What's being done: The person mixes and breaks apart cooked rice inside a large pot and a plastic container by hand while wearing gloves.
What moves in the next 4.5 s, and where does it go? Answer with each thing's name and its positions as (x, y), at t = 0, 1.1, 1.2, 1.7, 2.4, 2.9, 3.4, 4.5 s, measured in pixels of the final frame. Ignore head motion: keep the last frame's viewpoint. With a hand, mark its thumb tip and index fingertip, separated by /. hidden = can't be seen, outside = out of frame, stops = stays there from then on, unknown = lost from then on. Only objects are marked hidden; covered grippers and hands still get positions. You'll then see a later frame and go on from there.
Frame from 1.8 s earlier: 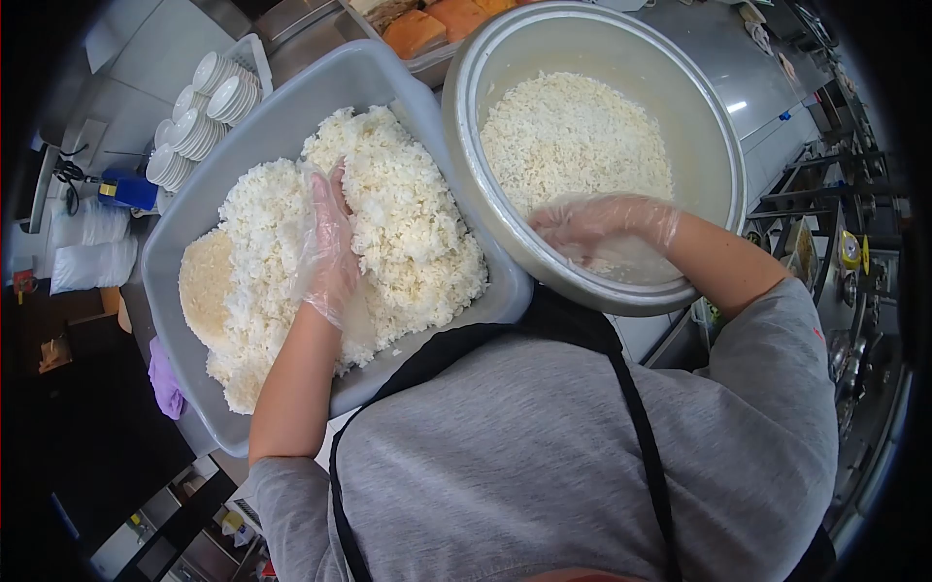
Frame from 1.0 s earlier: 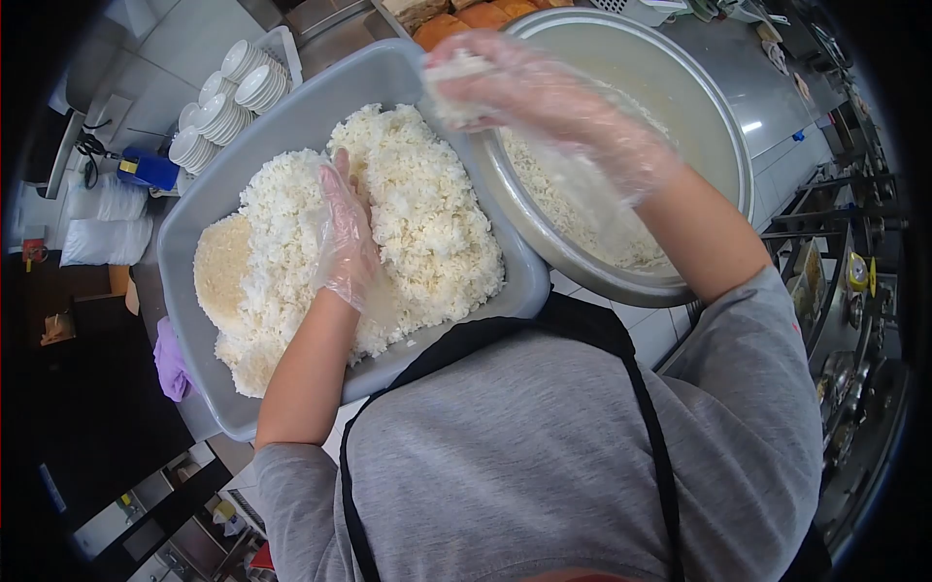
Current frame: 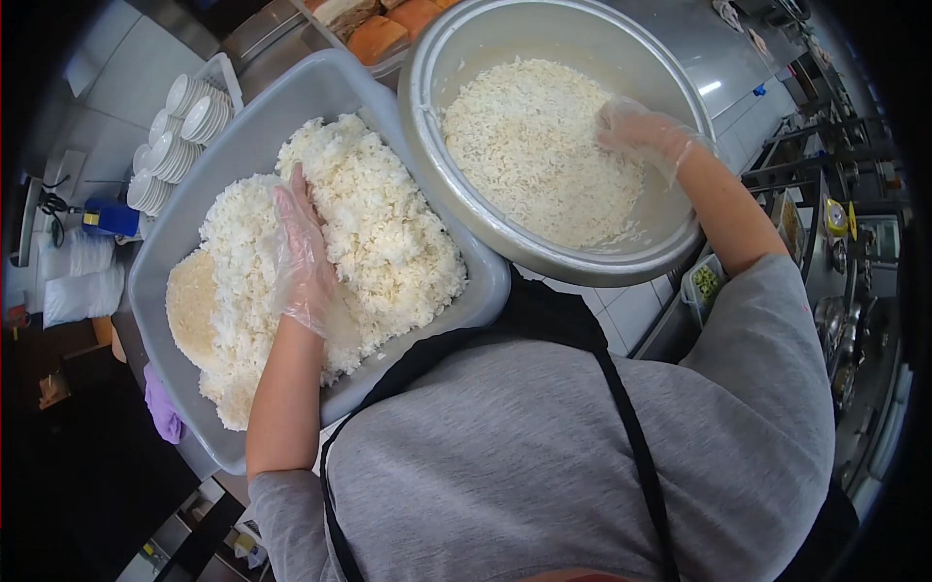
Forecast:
left hand: (272, 183)/(306, 164) (314, 165)/(298, 141) (369, 159)/(334, 114) (521, 125)/(499, 81) (478, 95)/(468, 64) (482, 88)/(472, 67) (504, 110)/(505, 63) (607, 173)/(610, 162)
right hand: (604, 136)/(609, 126) (587, 127)/(582, 111) (589, 129)/(581, 106) (591, 129)/(578, 106) (573, 172)/(561, 175) (579, 220)/(568, 222) (582, 80)/(580, 80) (566, 67)/(556, 54)

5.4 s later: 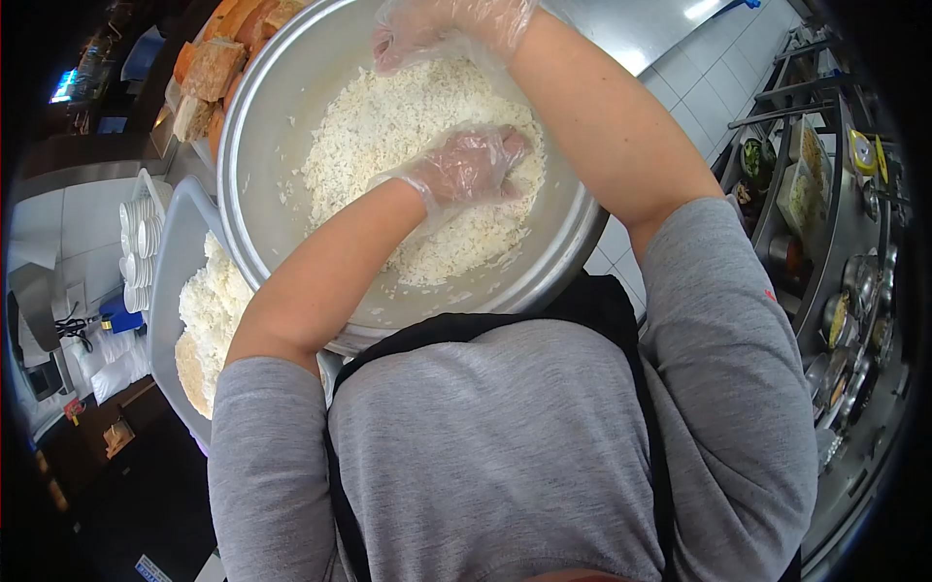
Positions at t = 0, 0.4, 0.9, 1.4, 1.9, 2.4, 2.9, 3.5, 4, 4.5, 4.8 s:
left hand: (513, 193)/(529, 136) (512, 173)/(520, 145) (505, 165)/(501, 95) (192, 17)/(196, 4) (488, 129)/(486, 103) (503, 131)/(515, 85) (490, 107)/(490, 85) (482, 107)/(488, 81) (486, 108)/(483, 77) (511, 205)/(496, 196) (487, 270)/(493, 235)
right hand: (387, 69)/(387, 48) (387, 73)/(386, 53) (390, 65)/(389, 46) (394, 69)/(394, 50) (396, 72)/(392, 55) (394, 68)/(387, 49) (384, 69)/(384, 52) (398, 77)/(391, 64) (403, 85)/(396, 70) (392, 81)/(395, 68) (364, 72)/(357, 57)

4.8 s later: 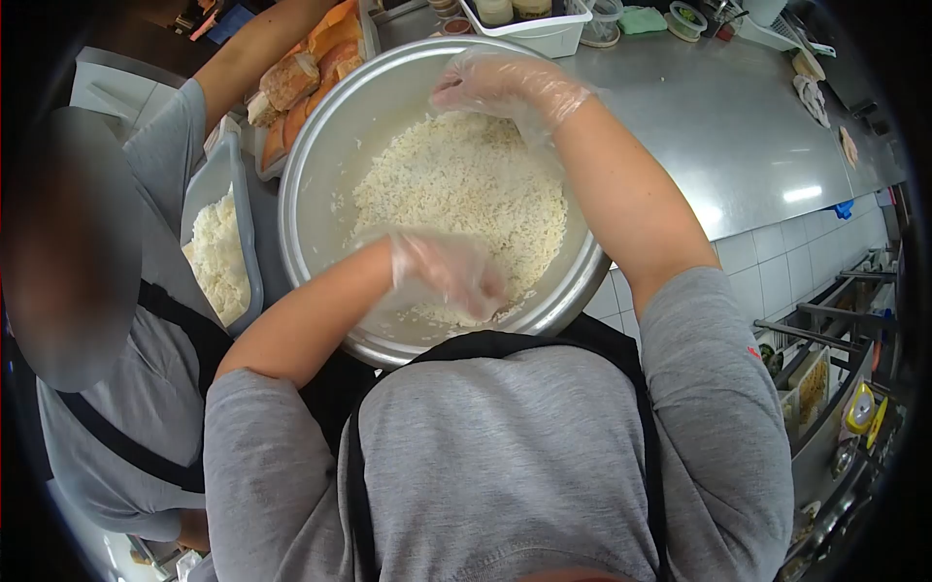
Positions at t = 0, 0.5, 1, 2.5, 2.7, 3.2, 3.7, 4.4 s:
left hand: (481, 315)/(498, 291) (477, 134)/(464, 126) (516, 161)/(508, 137) (408, 252)/(405, 251) (410, 246)/(406, 235) (339, 184)/(329, 168) (347, 183)/(340, 169) (345, 184)/(340, 171)
right hand: (446, 106)/(446, 95) (443, 107)/(445, 99) (445, 110)/(448, 98) (484, 180)/(476, 177) (482, 176)/(474, 175) (374, 217)/(369, 212) (460, 309)/(458, 304) (469, 214)/(477, 208)

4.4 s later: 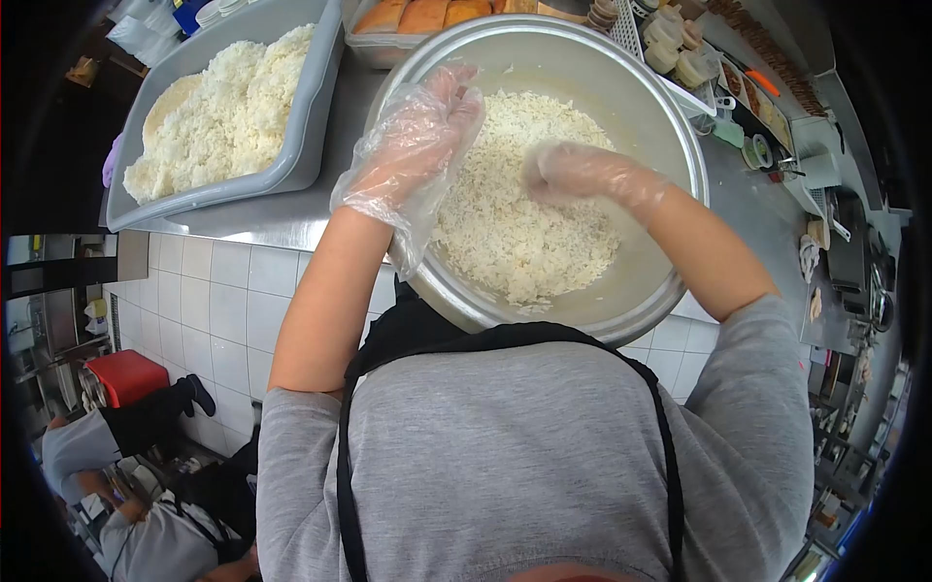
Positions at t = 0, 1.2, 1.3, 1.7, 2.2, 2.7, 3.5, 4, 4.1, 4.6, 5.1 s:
left hand: (480, 103)/(469, 82) (486, 102)/(471, 74) (485, 103)/(473, 75) (481, 105)/(468, 83) (492, 114)/(480, 89) (485, 113)/(476, 90) (486, 115)/(474, 97) (490, 122)/(478, 102) (493, 122)/(483, 103) stops
right hand: (541, 197)/(550, 196) (522, 158)/(520, 157) (522, 168)/(522, 168) (494, 180)/(498, 169) (533, 109)/(539, 107) (533, 114)/(539, 110) (531, 114)/(532, 110) (553, 110)/(551, 108) (552, 113)/(549, 113) (555, 135)/(552, 134) (535, 252)/(519, 228)

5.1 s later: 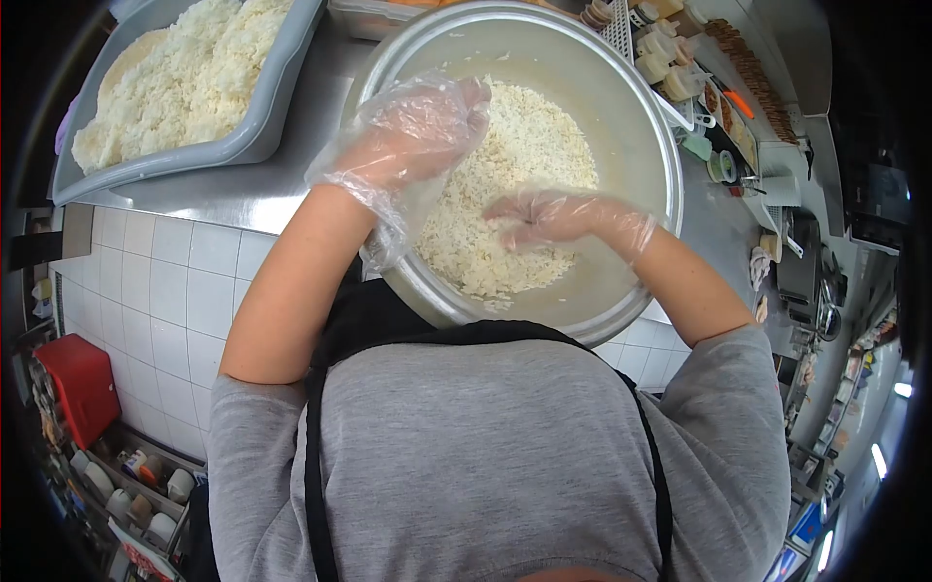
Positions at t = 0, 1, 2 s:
left hand: (484, 116)/(473, 94) (483, 117)/(470, 103) (465, 108)/(462, 101)
right hand: (504, 245)/(488, 219) (457, 232)/(429, 202) (490, 210)/(464, 191)

